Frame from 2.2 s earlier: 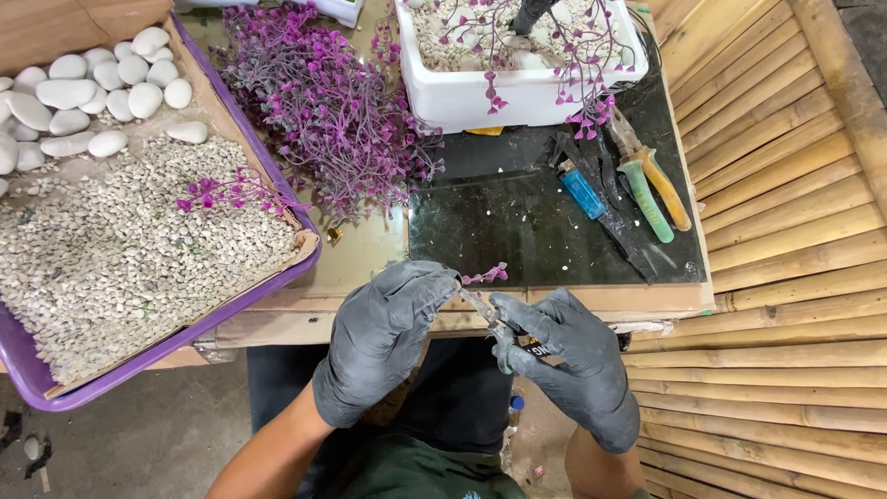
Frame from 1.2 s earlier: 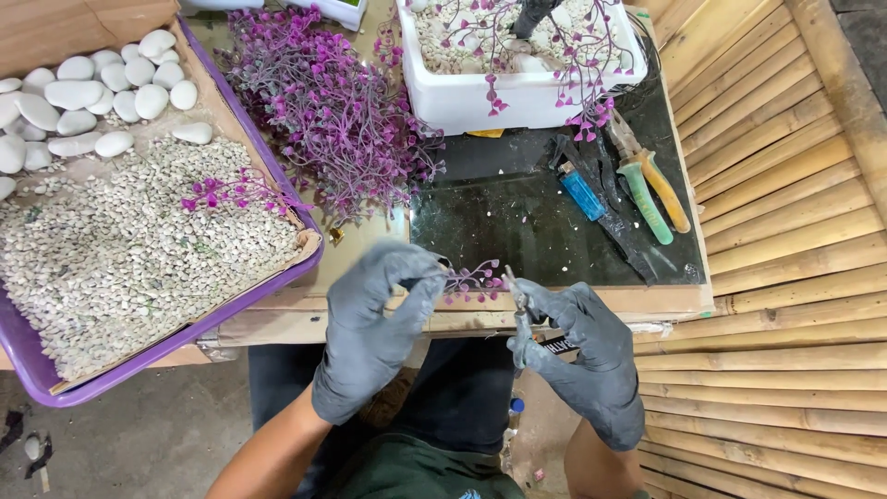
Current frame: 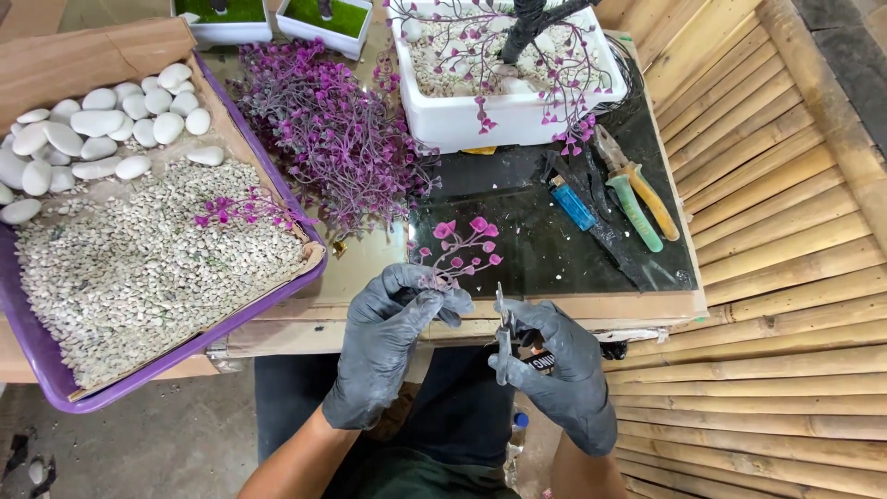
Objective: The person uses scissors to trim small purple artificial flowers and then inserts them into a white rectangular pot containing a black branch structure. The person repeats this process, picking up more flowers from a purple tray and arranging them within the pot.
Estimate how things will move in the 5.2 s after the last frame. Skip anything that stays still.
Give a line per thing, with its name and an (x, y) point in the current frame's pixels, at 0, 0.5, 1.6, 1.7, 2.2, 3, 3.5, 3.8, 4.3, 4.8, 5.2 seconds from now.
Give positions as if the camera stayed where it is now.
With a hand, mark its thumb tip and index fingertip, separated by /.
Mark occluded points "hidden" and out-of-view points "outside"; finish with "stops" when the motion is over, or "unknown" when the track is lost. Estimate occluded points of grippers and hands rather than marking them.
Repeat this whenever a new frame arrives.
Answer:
small green-handled scissors: (503, 333) (525, 327) (522, 336) (523, 336) (520, 336) (523, 322) (527, 321) (521, 321) (527, 320) stops
purple artificial flower sprig: (460, 252) (482, 280) (490, 296) (489, 295) (488, 295) (480, 281) (467, 261) stops
left hand: (438, 294)/(441, 282) (421, 298)/(422, 282) (424, 294)/(428, 282) (424, 292)/(429, 283) (424, 293)/(430, 282) (418, 295)/(422, 285) (417, 290)/(421, 274) stops
right hand: (492, 356)/(507, 304) (510, 353)/(513, 303) (516, 370)/(529, 311) (519, 372)/(528, 319) (516, 377)/(518, 321) (533, 342)/(532, 294) (530, 335)/(532, 292) (526, 335)/(530, 294) (533, 337)/(535, 294) (532, 334)/(533, 295) (539, 332)/(536, 297)

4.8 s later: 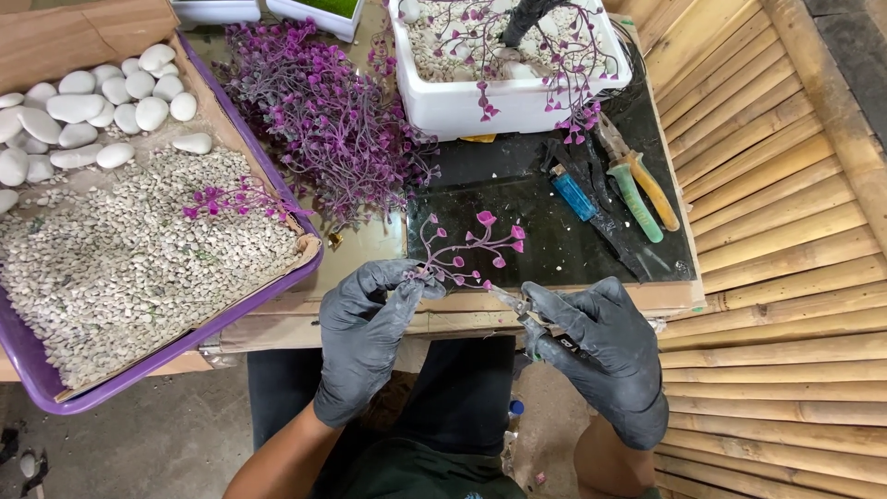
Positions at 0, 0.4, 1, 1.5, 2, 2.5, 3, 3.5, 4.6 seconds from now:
purple artificial flower sprig: (466, 252) (465, 252) (472, 256) (471, 257) (474, 261) (475, 265) (478, 272) stops
left hand: (417, 284)/(420, 270) (418, 284)/(422, 268) (418, 283)/(419, 272) (414, 286)/(409, 270) (414, 282)/(413, 276) (409, 284)/(412, 281) (408, 289)/(413, 282) (411, 290)/(413, 279) (406, 292)/(408, 284)
right hand: (533, 328)/(534, 289) (540, 326)/(537, 291) (531, 333)/(534, 284) (531, 332)/(532, 286) (536, 340)/(534, 292) (530, 335)/(532, 293) (527, 333)/(528, 295) (533, 344)/(533, 296) (549, 334)/(555, 288)

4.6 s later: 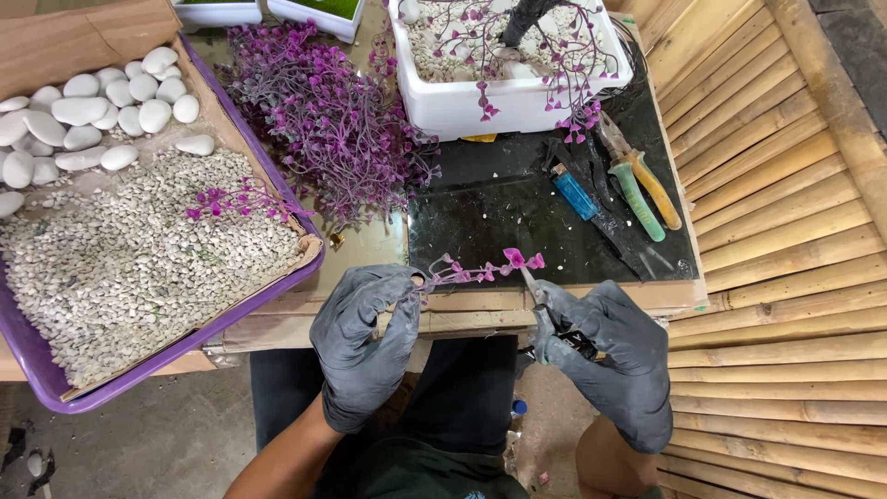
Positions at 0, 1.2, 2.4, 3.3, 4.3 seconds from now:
small green-handled scissors: (541, 309) (540, 330) (510, 317) (524, 323) (523, 325)
purple artificial flower sprig: (478, 270) (462, 257) (469, 365) (428, 332) (439, 332)
left hand: (406, 291)/(408, 283) (412, 286)/(407, 281) (419, 337)/(422, 330) (401, 327)/(410, 318) (404, 324)/(408, 315)
right hand: (550, 333)/(555, 286) (544, 351)/(553, 305) (521, 326)/(512, 285) (531, 339)/(525, 299) (534, 340)/(522, 301)

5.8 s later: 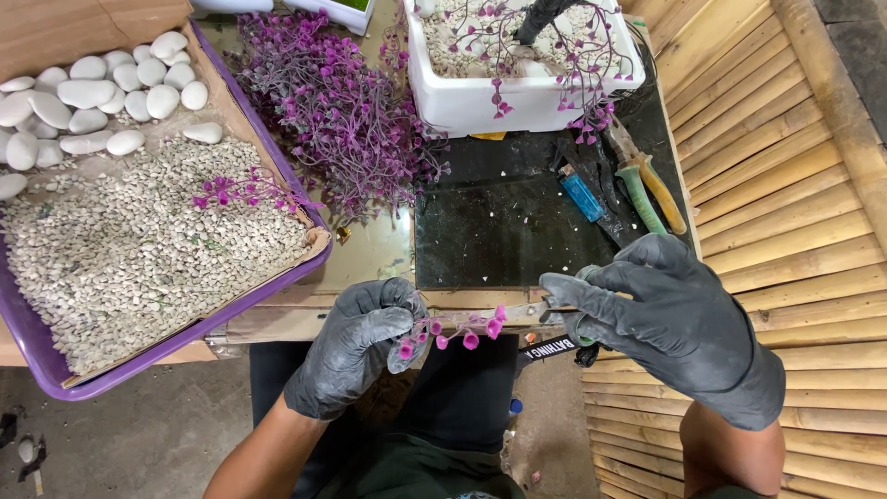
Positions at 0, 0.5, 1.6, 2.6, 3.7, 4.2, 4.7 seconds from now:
small green-handled scissors: (549, 309) (558, 303) (557, 301) (551, 232) hidden hidden (481, 254)
purple artificial flower sprig: (452, 328) (455, 327) (460, 317) (469, 238) (522, 243) (539, 257) (466, 223)
left hand: (413, 322)/(415, 333) (416, 317)/(407, 343) (416, 315)/(412, 335) (419, 270)/(429, 275) (479, 306)/(473, 286) (474, 332)/(469, 316) (412, 299)/(416, 289)
right hand: (574, 330)/(556, 282) (587, 317)/(564, 266) (593, 315)/(555, 269) (558, 269)/(556, 221) (464, 273)/(484, 248) (482, 274)/(505, 255) (474, 300)/(496, 260)

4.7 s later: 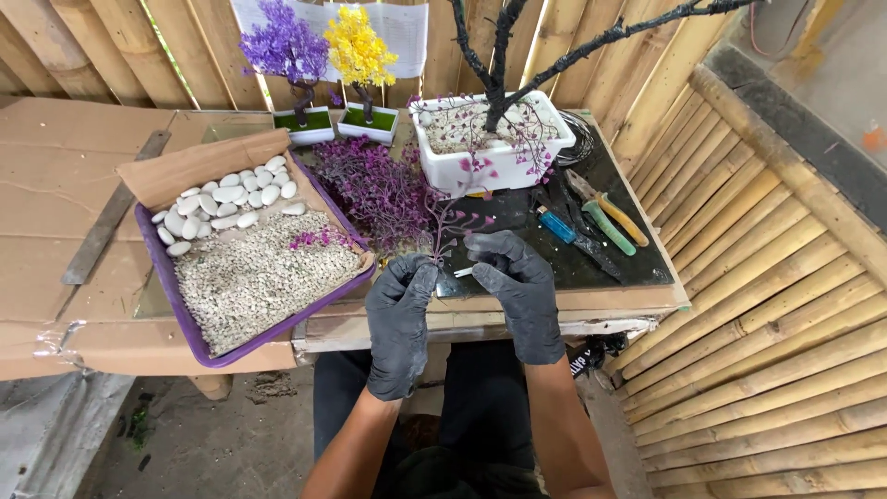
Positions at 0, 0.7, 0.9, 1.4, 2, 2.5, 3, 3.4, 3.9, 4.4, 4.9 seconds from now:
purple artificial flower sprig: (457, 215) (449, 190) (446, 183) (444, 186) (449, 191) (424, 191) (438, 188) (448, 182) (448, 186) (451, 191) (465, 175)
left hand: (430, 266)/(432, 261) (426, 238)/(428, 236) (430, 230)/(431, 229) (418, 232)/(420, 233) (415, 235)/(418, 234) (411, 236)/(384, 198) (425, 193)/(417, 178) (427, 191)/(421, 182) (439, 199)/(422, 174) (447, 216)/(437, 203) (459, 194)/(454, 189)
right hand: (469, 263)/(479, 236) (461, 212)/(472, 201) (466, 198)/(470, 188) (453, 159)/(459, 128) (451, 170)/(456, 157) (432, 183)/(432, 172) (438, 188)/(446, 185) (450, 182)/(456, 179) (451, 190)/(457, 179) (454, 187)/(460, 174) (484, 202)/(493, 157)

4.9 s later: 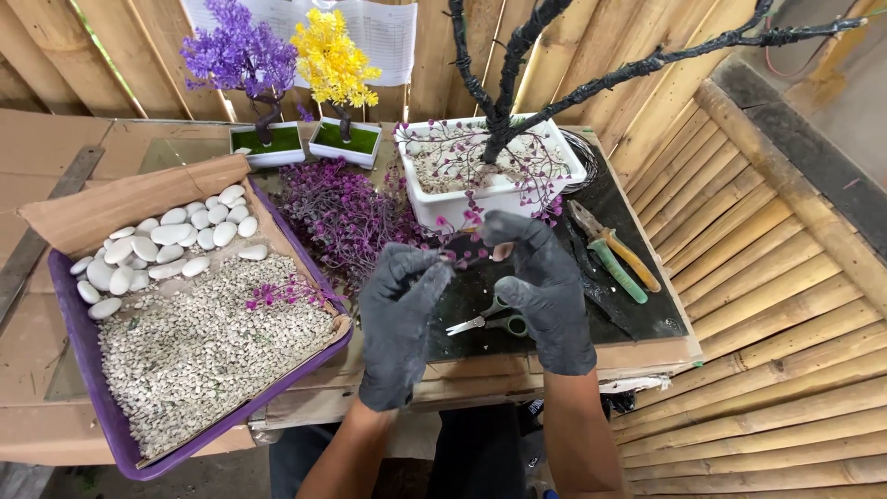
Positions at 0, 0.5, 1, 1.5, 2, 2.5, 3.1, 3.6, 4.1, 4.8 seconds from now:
purple artificial flower sprig: (462, 240) (516, 120) (537, 138) (541, 163) (562, 172) (566, 169) (606, 127) (609, 54) (590, 39) (589, 37)
left hand: (454, 265)/(448, 258) (518, 167)/(510, 155) (527, 171)/(521, 163) (537, 193)/(530, 181) (535, 214)/(530, 205) (539, 207)/(536, 200) (543, 178)/(540, 170) (469, 70)/(453, 36) (504, 105)/(491, 69) (510, 108)/(494, 82)
right hand: (487, 279)/(497, 216) (499, 206)/(507, 190) (528, 164)/(540, 134) (526, 167)/(534, 153) (547, 192)/(556, 156) (544, 179)/(553, 171) (555, 156)/(559, 149) (555, 90)/(549, 88) (534, 77)/(539, 73) (533, 80)/(541, 77)

